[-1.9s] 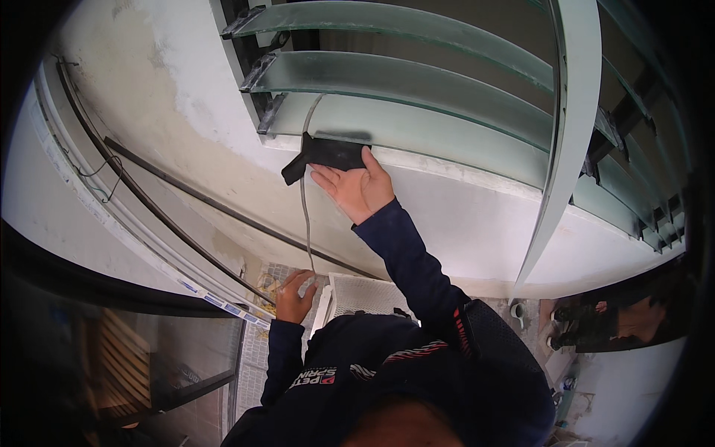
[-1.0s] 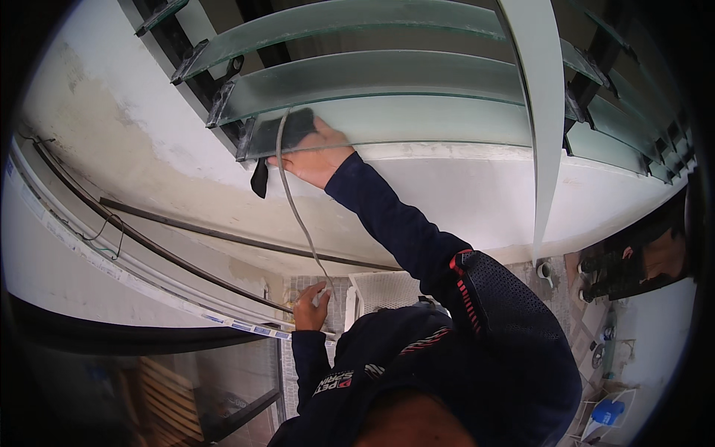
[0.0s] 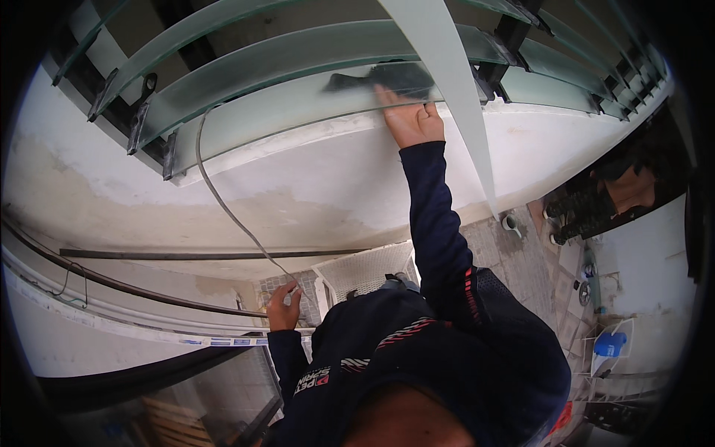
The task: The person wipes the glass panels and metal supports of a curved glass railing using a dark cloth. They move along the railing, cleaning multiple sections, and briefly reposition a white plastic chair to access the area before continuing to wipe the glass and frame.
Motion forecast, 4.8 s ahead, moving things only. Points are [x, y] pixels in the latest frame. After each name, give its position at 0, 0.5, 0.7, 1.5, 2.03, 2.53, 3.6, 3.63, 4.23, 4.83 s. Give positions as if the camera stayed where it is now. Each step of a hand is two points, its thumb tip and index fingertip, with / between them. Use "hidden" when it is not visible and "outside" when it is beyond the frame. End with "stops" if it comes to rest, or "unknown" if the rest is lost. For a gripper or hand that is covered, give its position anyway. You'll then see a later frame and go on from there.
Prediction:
dark cloth: [391, 80] [372, 85] [459, 87] [374, 83] [284, 106] [422, 84] [216, 141] [212, 144] [416, 83] [422, 176]
left hand: [298, 291]/[293, 284] [297, 286]/[293, 278] [301, 292]/[298, 285] [304, 285]/[300, 278] [306, 290]/[302, 282] [305, 289]/[303, 282] [312, 312]/[307, 305] [311, 313]/[306, 307] [313, 301]/[310, 293] [329, 292]/[328, 284]
right hand: [422, 91]/[403, 69] [420, 92]/[400, 72] [475, 105]/[460, 81] [431, 94]/[410, 73] [312, 105]/[282, 94] [445, 97]/[427, 71] [244, 131]/[211, 136] [238, 131]/[205, 138] [440, 97]/[420, 72] [450, 180]/[433, 166]

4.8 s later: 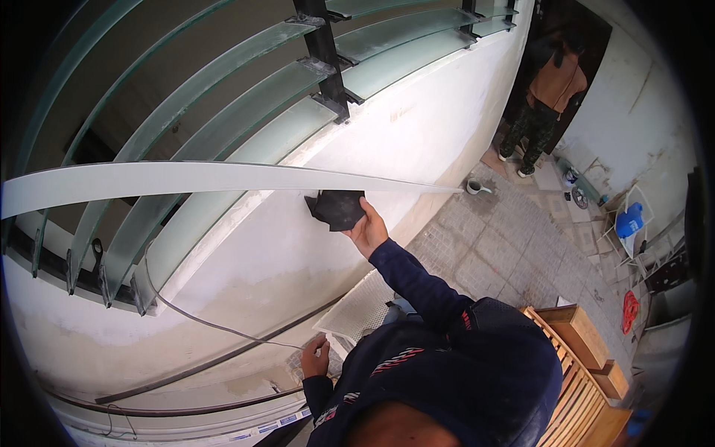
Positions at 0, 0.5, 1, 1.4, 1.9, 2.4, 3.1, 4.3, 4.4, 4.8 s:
dark cloth: [337, 209] [332, 283] [329, 276] [347, 257] [321, 279] [122, 320] hidden hidden hidden hidden
left hand: [326, 344]/[322, 337] [316, 286]/[333, 277] [316, 273]/[318, 273] [341, 264]/[335, 261] [313, 273]/[313, 272] [136, 333]/[115, 324] [139, 212]/[136, 201] [152, 183]/[149, 169] [155, 177]/[152, 161] [240, 104]/[243, 88]
right hand: [362, 198]/[343, 194] [331, 286]/[345, 288] [349, 275]/[354, 261] [359, 275]/[359, 271] [372, 287]/[373, 284] [374, 287]/[372, 284] [380, 285]/[381, 283] [387, 283]/[389, 281] [386, 283]/[387, 280] [383, 287]/[385, 284]

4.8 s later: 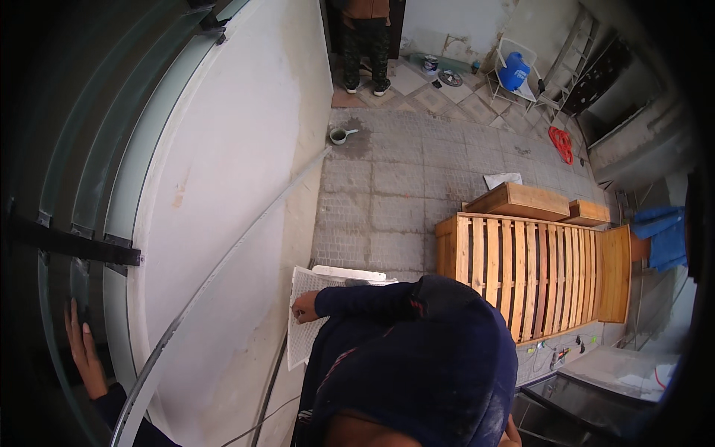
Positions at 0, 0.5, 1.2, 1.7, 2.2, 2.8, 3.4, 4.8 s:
dark cloth: hidden [80, 266] [103, 288] outside hidden hidden hidden [66, 374]
left hand: [80, 326]/[71, 304] [86, 271]/[76, 252] [111, 291]/[102, 270] outside/[132, 442] unknown
right hand: [299, 324]/[300, 318] [313, 322]/[313, 316] [310, 325]/[309, 318] [294, 338]/[291, 335] [294, 341]/[292, 337] [299, 341]/[296, 338] [307, 323]/[305, 319] [304, 318]/[302, 313]

